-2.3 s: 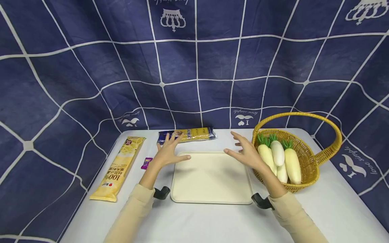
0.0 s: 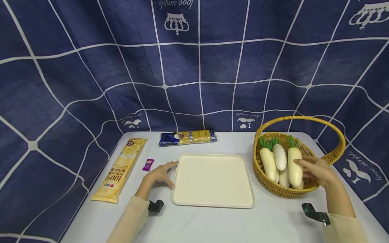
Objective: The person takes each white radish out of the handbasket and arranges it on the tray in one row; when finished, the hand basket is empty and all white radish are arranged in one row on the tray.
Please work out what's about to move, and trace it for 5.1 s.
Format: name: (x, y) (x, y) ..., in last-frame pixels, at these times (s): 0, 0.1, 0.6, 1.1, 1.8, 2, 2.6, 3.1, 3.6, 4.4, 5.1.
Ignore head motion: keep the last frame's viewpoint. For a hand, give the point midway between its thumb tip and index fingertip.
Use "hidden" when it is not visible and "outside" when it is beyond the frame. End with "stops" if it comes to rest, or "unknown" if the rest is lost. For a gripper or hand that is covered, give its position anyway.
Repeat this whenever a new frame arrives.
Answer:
cream-white radish with green top: (295, 167) (294, 167) (285, 175) (259, 187) (214, 179) (203, 178) (187, 178) stops
right hand: (301, 161) (300, 161) (291, 168) (263, 178) (213, 174) (201, 172) (185, 172) (183, 173) (185, 170) (183, 172) (201, 171)

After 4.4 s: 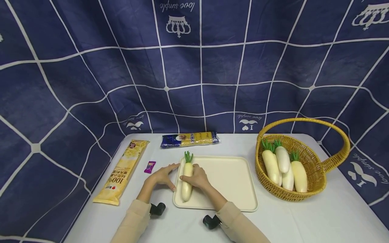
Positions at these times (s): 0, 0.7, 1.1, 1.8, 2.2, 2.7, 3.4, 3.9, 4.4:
right hand: (185, 174) (203, 174) (234, 171) (285, 155) (287, 152) (285, 154) (286, 158) (291, 158) (291, 162)

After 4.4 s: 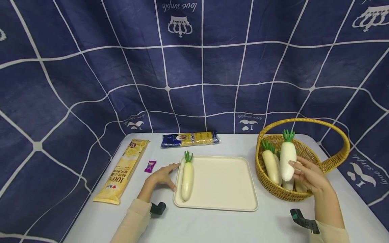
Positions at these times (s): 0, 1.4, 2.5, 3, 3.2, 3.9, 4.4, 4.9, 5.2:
white radish with green top: (288, 161) (254, 186) (217, 177) (206, 177) (204, 178) (202, 180) stops
right hand: (292, 162) (256, 180) (215, 173) (205, 173) (203, 174) (202, 177) stops

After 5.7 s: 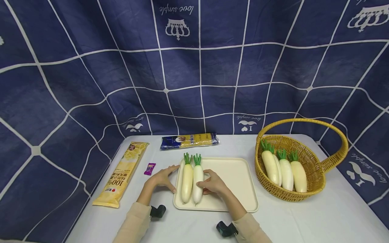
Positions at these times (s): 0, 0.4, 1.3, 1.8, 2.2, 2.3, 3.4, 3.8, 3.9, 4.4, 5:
cream-white radish with green top: (270, 167) (270, 167) (270, 167) (270, 167) (270, 167) (270, 167) (271, 167) (271, 167) (272, 167) (278, 163) (275, 166)
right hand: (198, 181) (199, 182) (216, 177) (252, 166) (274, 160) (276, 160) (271, 161) (272, 162) (273, 162) (280, 157) (280, 161)

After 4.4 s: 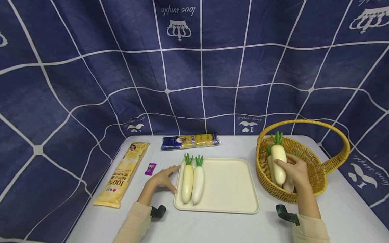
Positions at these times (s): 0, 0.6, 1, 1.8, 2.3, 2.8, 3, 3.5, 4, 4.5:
cream-white radish with green top: (279, 164) (276, 167) (267, 174) (251, 181) (235, 182) (225, 184) (221, 186) (219, 188) (214, 188) (210, 188)
right hand: (282, 158) (281, 162) (272, 167) (252, 175) (235, 178) (223, 179) (219, 182) (219, 182) (214, 183) (209, 183)

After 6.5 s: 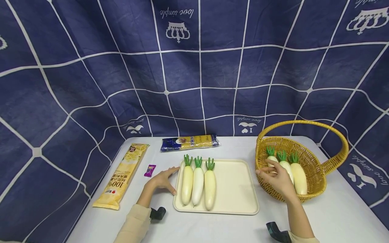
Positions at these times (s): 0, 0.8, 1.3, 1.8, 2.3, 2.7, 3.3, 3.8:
white radish with green top: (273, 165) (273, 165) (271, 170) (271, 169) (271, 168) (271, 163) (271, 167) (265, 176)
right hand: (262, 167) (279, 167) (274, 168) (272, 169) (273, 166) (272, 164) (276, 167) (270, 173)

